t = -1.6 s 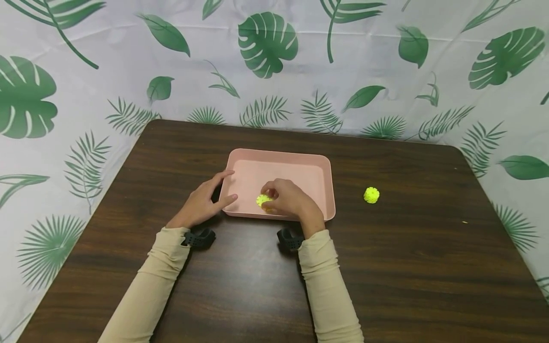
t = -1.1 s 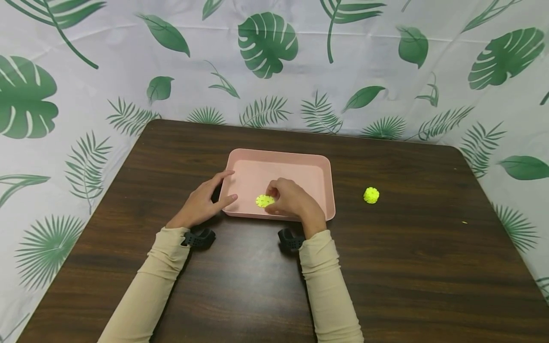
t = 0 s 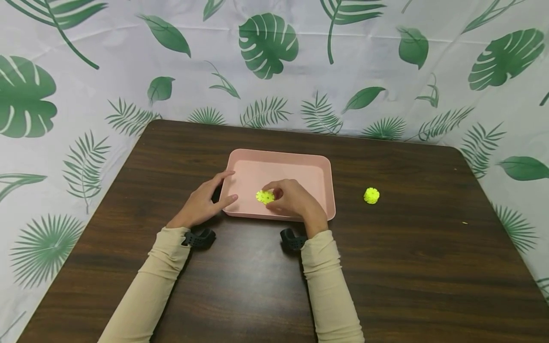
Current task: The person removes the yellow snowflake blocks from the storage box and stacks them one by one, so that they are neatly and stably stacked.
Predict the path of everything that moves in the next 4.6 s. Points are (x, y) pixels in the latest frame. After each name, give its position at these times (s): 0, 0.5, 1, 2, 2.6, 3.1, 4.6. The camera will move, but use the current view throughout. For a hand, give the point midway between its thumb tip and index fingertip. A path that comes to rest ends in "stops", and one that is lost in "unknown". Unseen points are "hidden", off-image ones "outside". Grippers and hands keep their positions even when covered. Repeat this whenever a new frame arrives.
yellow snowflake block: (268, 197) (267, 198) (268, 198) (328, 172) (382, 191) (376, 192) (374, 193)
right hand: (268, 199) (268, 199) (269, 199) (329, 175) (382, 190) (377, 191) (375, 193)

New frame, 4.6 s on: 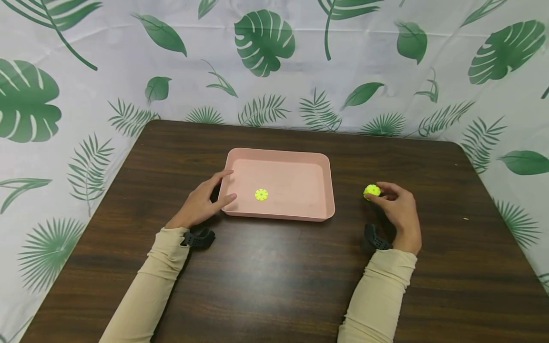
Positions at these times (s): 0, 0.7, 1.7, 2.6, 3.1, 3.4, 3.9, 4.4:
right hand: (374, 189) (369, 188) (374, 190) (378, 180) (315, 160) (266, 187) (262, 196) (261, 195)

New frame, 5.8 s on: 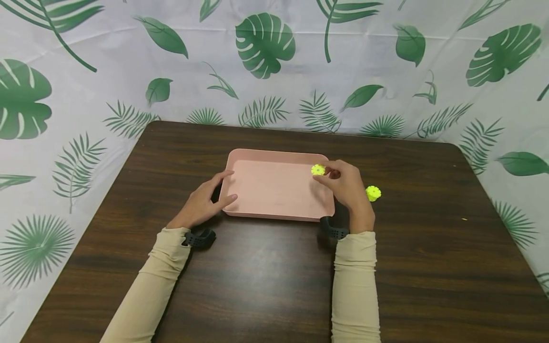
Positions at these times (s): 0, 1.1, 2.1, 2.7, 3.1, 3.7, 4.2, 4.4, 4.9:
yellow snowflake block: (318, 171) (376, 189) stops
right hand: (320, 174) (377, 188) (376, 190) (371, 189) stops

